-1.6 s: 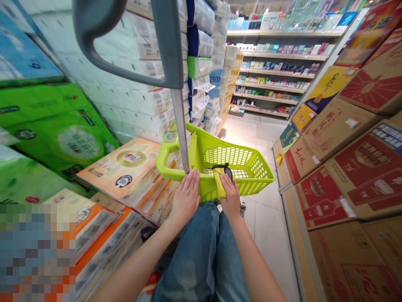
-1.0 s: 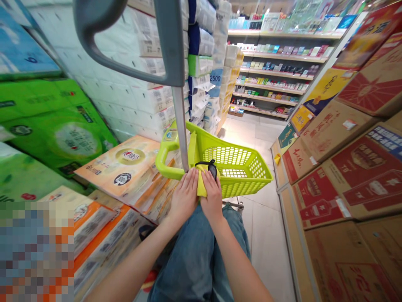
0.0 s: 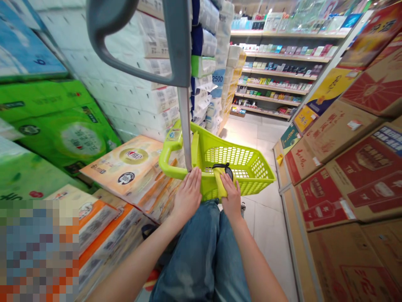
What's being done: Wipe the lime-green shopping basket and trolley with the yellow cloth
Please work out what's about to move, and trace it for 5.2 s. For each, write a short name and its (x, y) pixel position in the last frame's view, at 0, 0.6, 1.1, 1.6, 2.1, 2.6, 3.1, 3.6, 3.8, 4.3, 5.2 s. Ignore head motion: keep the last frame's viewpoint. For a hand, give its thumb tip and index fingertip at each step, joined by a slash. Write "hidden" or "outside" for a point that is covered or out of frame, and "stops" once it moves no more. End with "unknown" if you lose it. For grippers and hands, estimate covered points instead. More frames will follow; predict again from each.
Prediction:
yellow cloth with black trim: (222, 179) (209, 177) (241, 180) (224, 178) (212, 177) (240, 179) (209, 178) (238, 179) (216, 176) (235, 179) (238, 179)
right hand: (226, 196)/(220, 175) (210, 195)/(204, 174) (238, 196)/(236, 176) (228, 196)/(221, 176) (213, 194)/(210, 173) (239, 197)/(236, 177) (213, 195)/(205, 174) (236, 195)/(235, 175) (216, 193)/(212, 172) (236, 197)/(232, 176) (239, 198)/(234, 177)

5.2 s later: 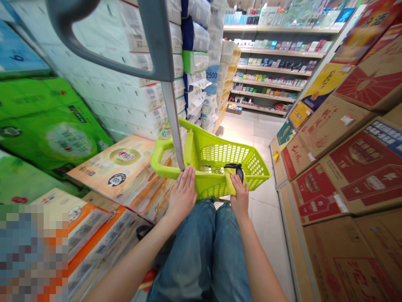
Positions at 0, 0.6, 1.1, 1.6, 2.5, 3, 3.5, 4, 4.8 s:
yellow cloth with black trim: (233, 177) (204, 176) (235, 176) (215, 176) (220, 176) (210, 174) (219, 177) (208, 174) (236, 176)
right hand: (233, 196)/(229, 175) (206, 193)/(199, 171) (233, 193)/(231, 173) (219, 192)/(213, 173) (224, 193)/(218, 173) (211, 190)/(207, 169) (224, 193)/(217, 173) (209, 191)/(203, 170) (233, 190)/(230, 172)

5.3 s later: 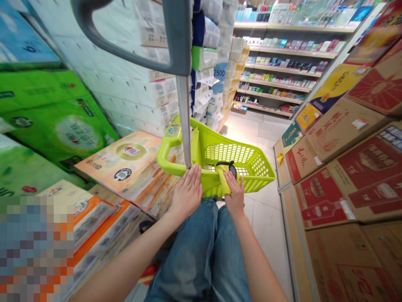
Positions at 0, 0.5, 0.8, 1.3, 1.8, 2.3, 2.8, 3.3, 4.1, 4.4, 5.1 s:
yellow cloth with black trim: (225, 175) (209, 174) (224, 175) (210, 174) (240, 177) (218, 174) (225, 174) (226, 175) (238, 177) (212, 174) (232, 176)
right hand: (229, 192)/(224, 173) (211, 189)/(206, 168) (228, 193)/(223, 173) (211, 191)/(207, 169) (239, 194)/(237, 174) (220, 194)/(214, 172) (223, 190)/(221, 170) (229, 193)/(224, 172) (237, 195)/(234, 175) (213, 191)/(209, 170) (229, 192)/(228, 172)

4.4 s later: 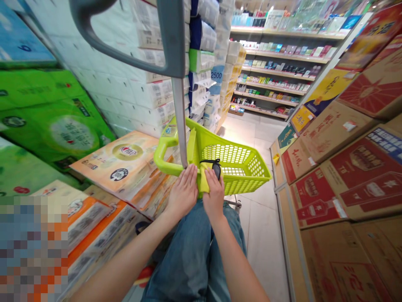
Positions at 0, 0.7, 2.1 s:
yellow cloth with black trim: (208, 174) (228, 175) (238, 176)
right hand: (209, 190)/(205, 170) (225, 191)/(224, 172) (237, 194)/(234, 175)

